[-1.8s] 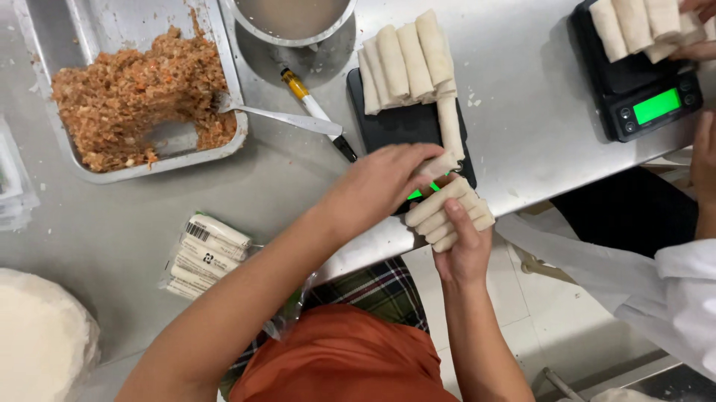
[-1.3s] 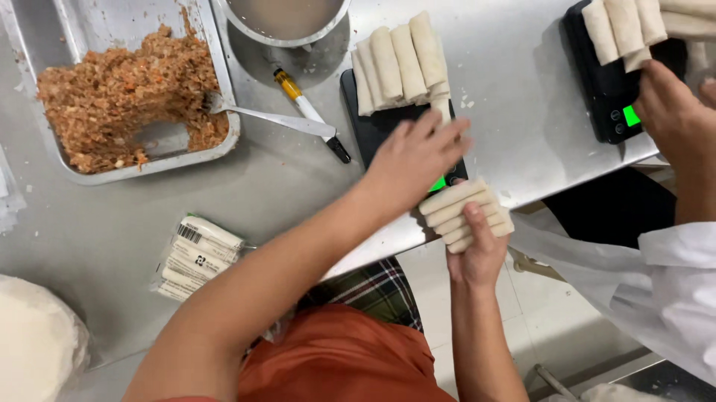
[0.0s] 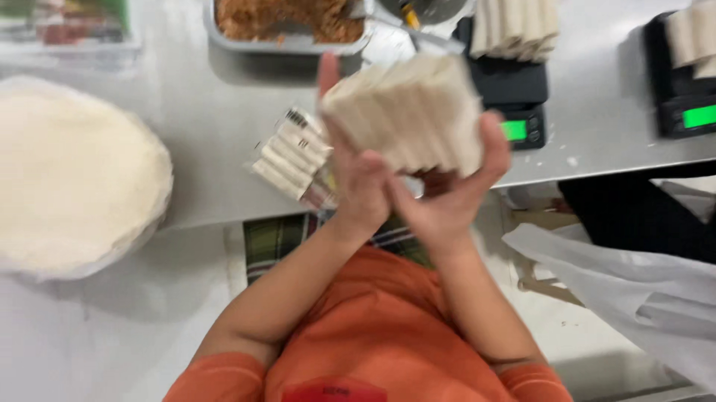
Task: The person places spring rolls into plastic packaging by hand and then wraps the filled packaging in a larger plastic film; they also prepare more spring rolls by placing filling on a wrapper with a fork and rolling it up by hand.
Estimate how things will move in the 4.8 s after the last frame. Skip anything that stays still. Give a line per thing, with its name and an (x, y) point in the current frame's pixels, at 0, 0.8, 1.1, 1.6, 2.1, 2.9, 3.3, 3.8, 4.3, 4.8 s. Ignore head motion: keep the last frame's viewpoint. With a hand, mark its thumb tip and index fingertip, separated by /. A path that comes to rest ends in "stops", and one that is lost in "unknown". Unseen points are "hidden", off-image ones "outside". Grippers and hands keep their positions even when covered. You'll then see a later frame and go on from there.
printed clear plastic pouch: (300, 165) (318, 169) (336, 181) (339, 181) (304, 136) (301, 136) (250, 154) (250, 157) (139, 83) outside
bunch of spring rolls: (403, 115) (393, 216) (386, 217) (364, 200) (317, 164) (319, 168) (255, 190) (256, 190) (137, 119) outside
printed clear plastic pouch: (62, 22) (62, 22) (62, 22) (62, 22) (62, 22) (62, 22) (62, 22) (62, 22) (62, 22) outside
left hand: (361, 143)/(316, 63) (359, 232)/(378, 208) (332, 183)/(338, 165) (312, 163)/(318, 134) (292, 111)/(302, 89) (295, 211)/(298, 182) (246, 239)/(245, 234) (253, 225)/(275, 231) (86, 110)/(100, 174) outside
right hand: (387, 171)/(489, 123) (392, 245)/(409, 191) (402, 230)/(425, 189) (380, 213)/(394, 173) (348, 192)/(356, 142) (301, 200)/(294, 153) (313, 200)/(310, 166) (382, 177)/(374, 170) (374, 173)/(364, 170) (377, 170)/(366, 169)

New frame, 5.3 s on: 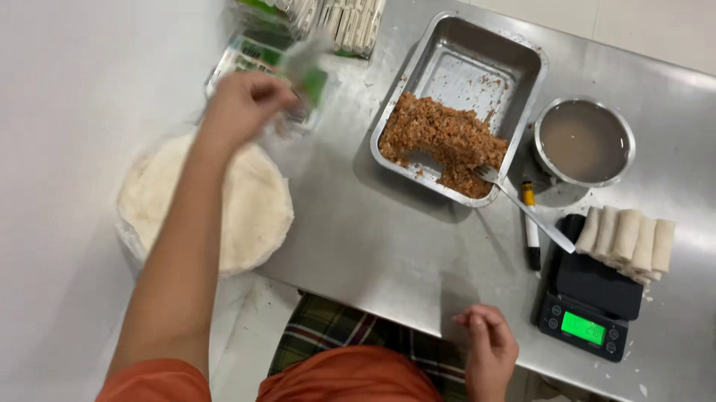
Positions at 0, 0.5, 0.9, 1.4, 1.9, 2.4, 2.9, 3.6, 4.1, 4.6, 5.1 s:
printed clear plastic pouch: (296, 78) (383, 277) (401, 277) (401, 285) (432, 291) (449, 324) (377, 263) stops
metal tray of filling: (459, 109) (459, 109) (459, 109) (459, 109) (459, 109) (459, 109) (451, 133) (478, 149) (435, 145) (433, 133) (453, 131)
metal fork: (526, 209) (526, 209) (526, 209) (526, 209) (526, 209) (526, 209) (514, 196) (479, 129) (467, 213) (511, 226) (505, 188)
left hand: (291, 101)/(296, 108) (439, 344)/(433, 312) (442, 321)/(440, 317) (441, 326)/(444, 324) (459, 360)/(476, 342) (408, 286)/(415, 250) (378, 81)/(392, 100) (361, 122)/(396, 122) (352, 113)/(366, 113) (362, 126)/(363, 116) (384, 112)/(394, 114)
right hand: (472, 317)/(466, 310) (423, 318)/(426, 327) (427, 326)/(429, 329) (448, 362)/(445, 329) (452, 354)/(439, 330) (478, 320)/(448, 282) (536, 228)/(526, 201) (516, 150)/(499, 131) (499, 239)/(484, 216) (539, 257)/(521, 229) (539, 226)/(512, 188)

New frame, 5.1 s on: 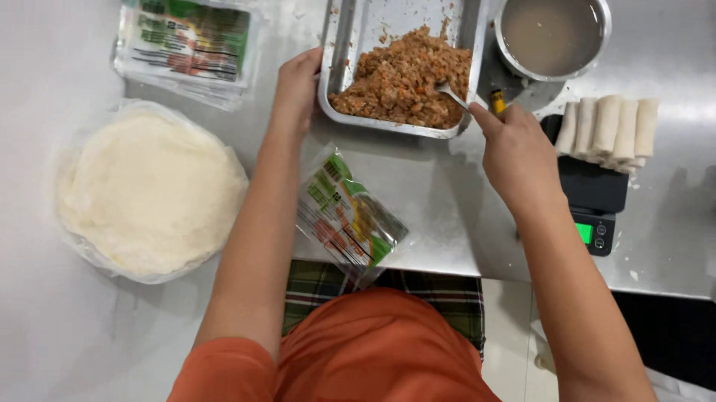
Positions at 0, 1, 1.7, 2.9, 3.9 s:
metal tray of filling: (403, 54) (413, 33) (445, 64) stops
metal fork: (468, 106) (459, 49) (477, 110) stops
bunch of spring rolls: hidden hidden (617, 127) (583, 220) (572, 248)
left hand: (321, 48)/(334, 48) (332, 91)/(325, 70) (574, 172)/(611, 164) (574, 246)/(592, 199) (573, 140)/(580, 133)
right hand: (508, 139)/(475, 104) (513, 64)/(483, 55) (668, 109)/(678, 95) (593, 226)/(594, 192) (578, 228)/(570, 212)

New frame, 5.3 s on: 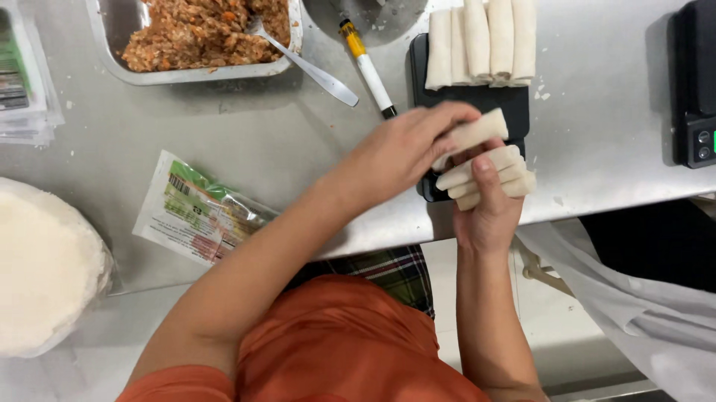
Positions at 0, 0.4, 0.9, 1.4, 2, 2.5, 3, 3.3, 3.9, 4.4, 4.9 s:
bunch of spring rolls: (486, 178) (482, 179) (494, 177) (489, 181) (466, 192) (497, 199) (472, 177) (430, 210) (212, 289) (346, 260) (309, 279)
left hand: (454, 137)/(473, 120) (450, 55)/(494, 52) (476, 55)/(468, 49) (465, 139)/(474, 123) (441, 187)/(456, 160) (427, 52)/(443, 53) (419, 132)/(438, 106) (378, 211)/(400, 154) (169, 355)/(115, 216) (282, 287)/(258, 261) (250, 266)/(253, 267)
right hand: (480, 160)/(479, 120) (476, 170)/(480, 140) (497, 167)/(506, 136) (492, 175)/(500, 140) (467, 185)/(470, 176) (502, 193)/(492, 165) (474, 172)/(470, 150) (431, 213)/(437, 173) (247, 341)/(270, 310) (353, 290)/(369, 228) (322, 318)/(312, 249)

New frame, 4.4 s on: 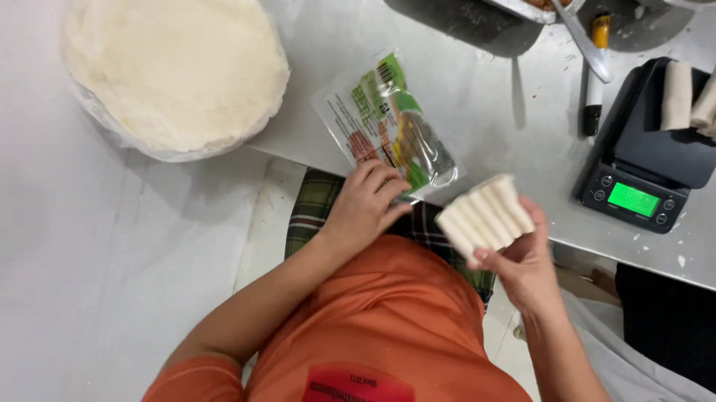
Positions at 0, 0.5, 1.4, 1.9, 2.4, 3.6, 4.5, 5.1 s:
printed clear plastic pouch: (386, 128) (387, 127) (390, 109) (391, 109) (415, 110) (431, 145) (384, 143) (371, 120)
bunch of spring rolls: (484, 219) (437, 221) (450, 196) (450, 186) (458, 185) (433, 160) (374, 114) (364, 110)
left hand: (413, 216)/(412, 180) (407, 180)/(407, 183) (409, 191)/(423, 157) (402, 184)/(425, 156) (433, 197)/(445, 198) (482, 226)/(483, 222) (389, 152)/(409, 106) (658, 117)/(697, 101)
right hand: (482, 247)/(532, 199) (446, 258)/(450, 197) (470, 221)/(469, 172) (445, 216)/(475, 170) (449, 214)/(497, 169) (447, 179)/(468, 162) (438, 219)/(423, 172) outside

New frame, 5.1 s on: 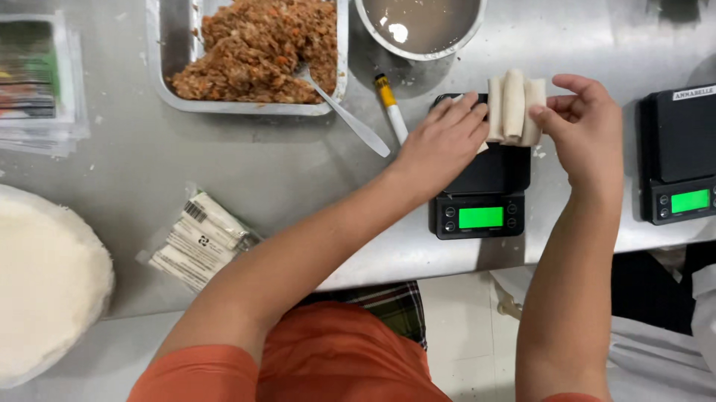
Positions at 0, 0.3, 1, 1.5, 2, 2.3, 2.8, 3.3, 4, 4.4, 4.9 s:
bunch of spring rolls: (512, 109) (514, 181) (498, 239) (487, 234) (496, 240) (494, 237) (492, 235) (498, 237) (515, 243) (524, 255) (477, 314)
left hand: (464, 142)/(486, 120) (482, 186)/(491, 153) (499, 164)/(521, 145) (466, 199)/(486, 182) (490, 122)/(499, 116) (474, 174)/(470, 164) (493, 211)/(499, 197) (471, 176)/(475, 157) (501, 206)/(508, 190) (523, 189)/(520, 176) (430, 355)/(462, 284)
right hand: (535, 111)/(553, 87) (535, 194)/(532, 162) (507, 223)/(495, 193) (493, 215)/(484, 178) (500, 227)/(494, 205) (504, 221)/(502, 211) (497, 221)/(494, 200) (515, 229)/(510, 204) (519, 231)/(525, 210) (541, 249)/(531, 225) (474, 321)/(482, 272)

